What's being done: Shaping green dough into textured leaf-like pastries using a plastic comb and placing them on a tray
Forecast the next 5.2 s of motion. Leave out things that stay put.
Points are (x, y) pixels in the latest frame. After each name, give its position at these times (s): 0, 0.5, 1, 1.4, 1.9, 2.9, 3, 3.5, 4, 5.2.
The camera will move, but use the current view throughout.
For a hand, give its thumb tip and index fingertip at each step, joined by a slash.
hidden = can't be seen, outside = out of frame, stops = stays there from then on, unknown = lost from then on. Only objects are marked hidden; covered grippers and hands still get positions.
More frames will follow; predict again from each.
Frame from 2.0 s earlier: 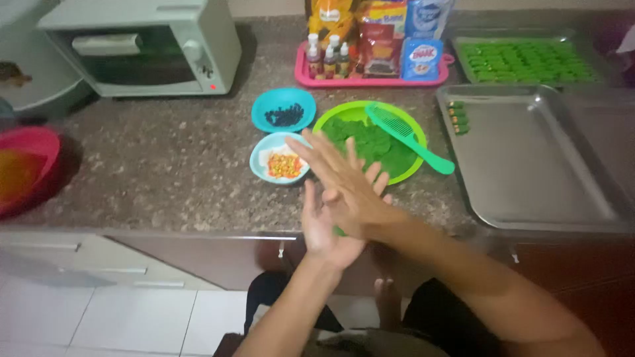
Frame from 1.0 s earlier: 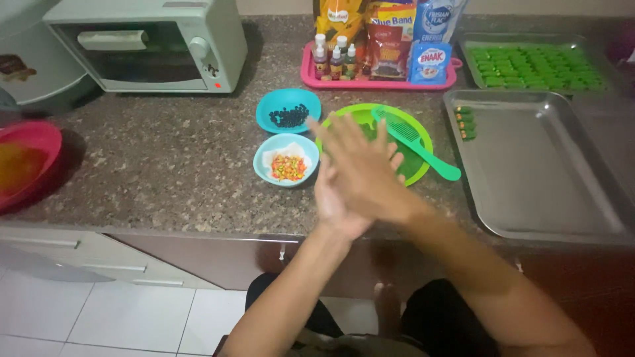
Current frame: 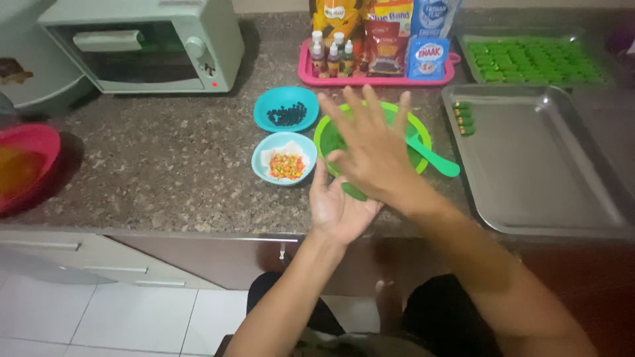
green plastic comb: (415, 142) (415, 142) (415, 142) (403, 122) (405, 117) (380, 83) (375, 83) (392, 122) (364, 105) (386, 114)
small piece of green dough: (353, 190) (334, 178) hidden hidden hidden hidden hidden hidden hidden (382, 102)
left hand: (321, 157)/(362, 144) (314, 146)/(335, 127) (307, 151)/(324, 130) (304, 161)/(319, 141) (347, 148)/(332, 135) (372, 103)/(383, 98) (369, 105)/(378, 99) (359, 127)/(367, 124) (360, 122)/(372, 114) (360, 111)/(366, 103)
right hand: (322, 165)/(321, 96) (332, 192)/(332, 176) (397, 106)/(405, 99) (397, 111)/(406, 103) (400, 98)/(405, 96) (381, 115)/(389, 108) (378, 114)/(384, 109) (348, 105)/(352, 71) (367, 84)/(379, 46) (390, 107)/(390, 99)

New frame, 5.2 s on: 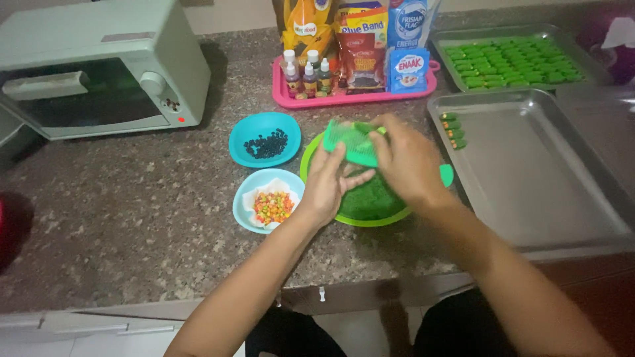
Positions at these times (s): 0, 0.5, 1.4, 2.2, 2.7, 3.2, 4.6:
green plastic comb: (375, 157) (404, 158) stops
small piece of green dough: (365, 131) (383, 122) (323, 166) (339, 165) (312, 174) (308, 176) (213, 183)
left hand: (342, 143)/(347, 131) (319, 135)/(310, 107) (315, 149)/(352, 118) (289, 129)/(352, 122) (264, 130)/(339, 104) (264, 128)/(337, 103) (170, 142)/(237, 115)
right hand: (374, 136)/(373, 126) (390, 124)/(399, 125) (320, 182)/(328, 158) (339, 173)/(338, 157) (311, 186)/(313, 166) (320, 184)/(310, 170) (286, 197)/(285, 192)

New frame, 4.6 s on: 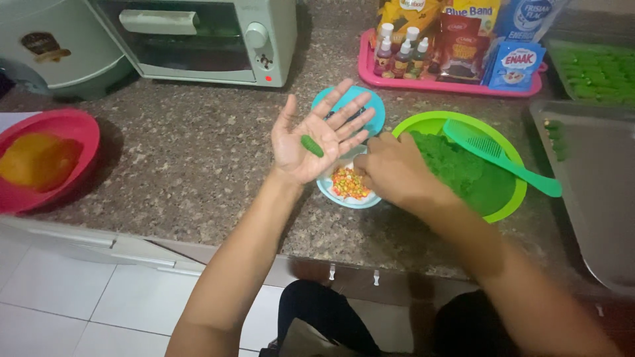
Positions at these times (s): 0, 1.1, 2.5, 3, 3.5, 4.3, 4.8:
small piece of green dough: (312, 146) (329, 157) (317, 149) (322, 152) stops
yellow sprinkle bead: hidden hidden (313, 140) (319, 143) (321, 146) stops
left hand: (285, 96)/(349, 81) (318, 105)/(373, 102) (285, 96)/(352, 85) (293, 100)/(354, 88) (293, 102)/(354, 86) (290, 110)/(358, 85) (288, 108)/(362, 87)
right hand: (364, 175)/(363, 170) (335, 149)/(340, 145) (350, 185)/(361, 178) (347, 158)/(353, 154) (320, 160)/(334, 156) (314, 160)/(326, 150) (320, 161)/(327, 143)

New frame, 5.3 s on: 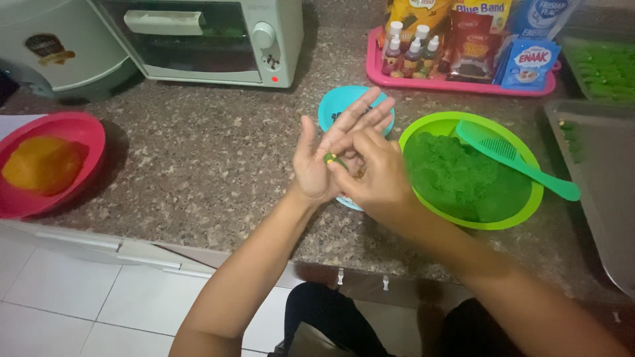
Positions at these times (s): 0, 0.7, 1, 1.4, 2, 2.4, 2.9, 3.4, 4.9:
small piece of green dough: (333, 161) (333, 163) (326, 160) (332, 163) (631, 143) (583, 170) stops
yellow sprinkle bead: (328, 156) (323, 156) (315, 152) (322, 156) hidden hidden hidden hidden hidden
left hand: (298, 115)/(372, 91) (284, 114)/(366, 87) (271, 112)/(355, 80) (278, 114)/(360, 84) (291, 115)/(368, 85) (279, 112)/(347, 79) (275, 118)/(322, 75) (417, 169)/(471, 141) (409, 99)/(449, 76)
right hand: (328, 164)/(334, 152) (323, 164)/(334, 156) (324, 170)/(332, 155) (326, 170)/(333, 153) outside/(626, 142) (583, 176)/(579, 168) (572, 174)/(571, 168) (591, 176)/(579, 172) (451, 168)/(452, 164)

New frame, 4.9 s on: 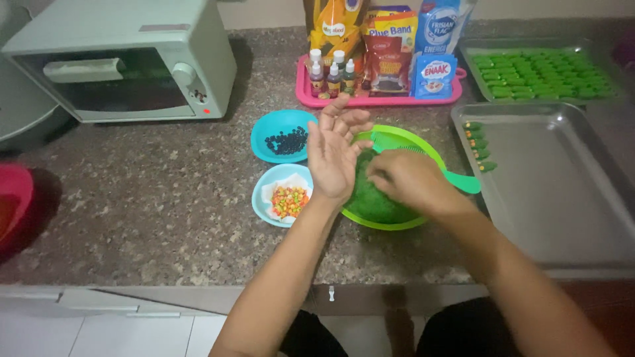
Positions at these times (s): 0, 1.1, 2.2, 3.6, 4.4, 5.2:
small piece of green dough: hidden (381, 165) (345, 165) (359, 172) hidden hidden
left hand: (309, 121)/(346, 97) (325, 121)/(367, 104) (321, 121)/(344, 109) (332, 125)/(386, 110) (393, 145)/(408, 139) (399, 154)/(412, 147)
right hand: (372, 177)/(373, 173) (378, 174)/(381, 157) (371, 181)/(378, 179) (350, 176)/(353, 154) (396, 158)/(392, 145) (402, 163)/(397, 153)

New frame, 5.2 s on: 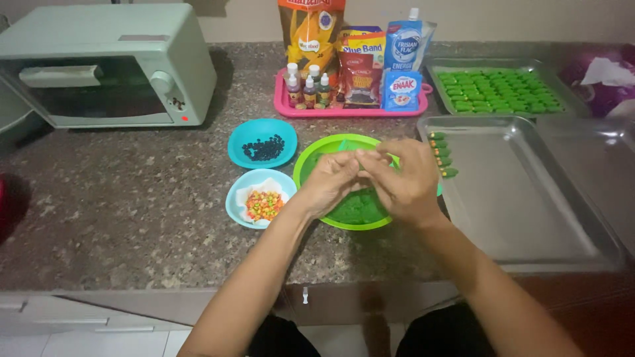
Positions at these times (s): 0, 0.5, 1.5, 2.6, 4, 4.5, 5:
left hand: (362, 158)/(375, 153) (366, 166)/(369, 147) (353, 150)/(370, 139) (372, 172)/(395, 166) (291, 271)/(331, 232) (272, 286)/(300, 222) (258, 243)/(319, 218)
right hand: (364, 166)/(359, 157) (364, 168)/(361, 154) (366, 163)/(357, 154) (397, 130)/(383, 117) outside/(224, 308) outside/(229, 274) (276, 300)/(243, 233)

